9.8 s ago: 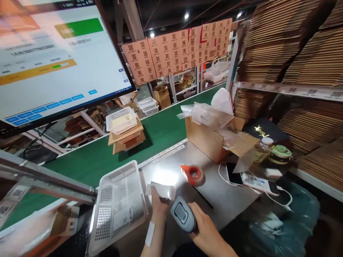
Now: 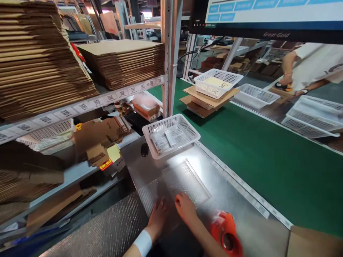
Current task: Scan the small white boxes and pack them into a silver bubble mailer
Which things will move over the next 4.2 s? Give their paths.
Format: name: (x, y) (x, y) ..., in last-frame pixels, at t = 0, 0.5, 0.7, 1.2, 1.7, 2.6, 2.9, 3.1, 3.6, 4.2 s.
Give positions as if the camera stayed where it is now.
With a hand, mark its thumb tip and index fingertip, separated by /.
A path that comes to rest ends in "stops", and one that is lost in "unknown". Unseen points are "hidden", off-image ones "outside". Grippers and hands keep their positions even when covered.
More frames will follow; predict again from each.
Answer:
thin black utility knife: hidden hidden hidden hidden hidden (204, 242) (204, 242) (204, 242) (204, 242) (199, 247)
left hand: (168, 216)/(171, 204) (168, 216)/(170, 205) (166, 216)/(170, 204) (160, 199)/(165, 188) (160, 201)/(165, 188) (156, 187)/(164, 183) (156, 186)/(164, 182) stops
right hand: (179, 200)/(176, 201) (179, 203)/(176, 203) (179, 204)/(176, 204) (178, 203)/(176, 205) (178, 204)/(175, 205) (175, 230)/(174, 211) (176, 232)/(178, 215) (191, 230)/(194, 226) (190, 205)/(196, 206) (200, 254)/(200, 249)

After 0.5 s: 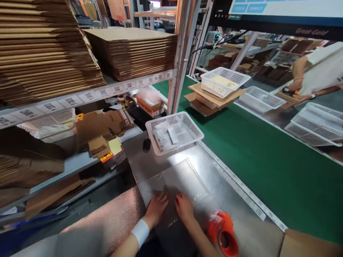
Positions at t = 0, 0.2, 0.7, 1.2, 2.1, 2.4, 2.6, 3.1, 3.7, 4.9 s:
silvery bubble wrap sheet: (177, 191) (176, 191) (176, 191) (175, 192) (170, 192) (172, 190) (170, 192) (171, 192) (170, 193) (174, 188)
thin black utility knife: hidden hidden hidden hidden (201, 238) (201, 238) (201, 238) (201, 238) (195, 243) (161, 181)
left hand: (166, 211)/(169, 201) (164, 211)/(169, 200) (159, 195)/(165, 184) (159, 197)/(165, 184) (155, 183)/(164, 179) (156, 181)/(164, 178) (156, 181)/(164, 178) (156, 181)/(164, 178) (156, 181)/(163, 176) (155, 177)/(163, 175)
right hand: (177, 200)/(175, 199) (178, 200)/(174, 200) (177, 200)/(174, 201) (177, 200)/(174, 202) (172, 225)/(172, 207) (173, 227)/(176, 211) (189, 226)/(191, 222) (189, 202)/(194, 204) (196, 249)/(195, 244) (162, 191)/(162, 184)

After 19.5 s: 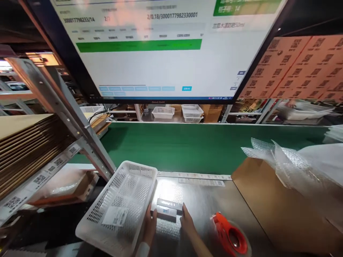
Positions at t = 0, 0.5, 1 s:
silvery bubble wrap sheet: (168, 220) (168, 226) (170, 227)
left hand: (153, 209)/(151, 202) (157, 207)/(155, 199) (168, 245)/(169, 231)
right hand: (178, 216)/(178, 201) (178, 225)/(177, 200) (174, 214)/(171, 199)

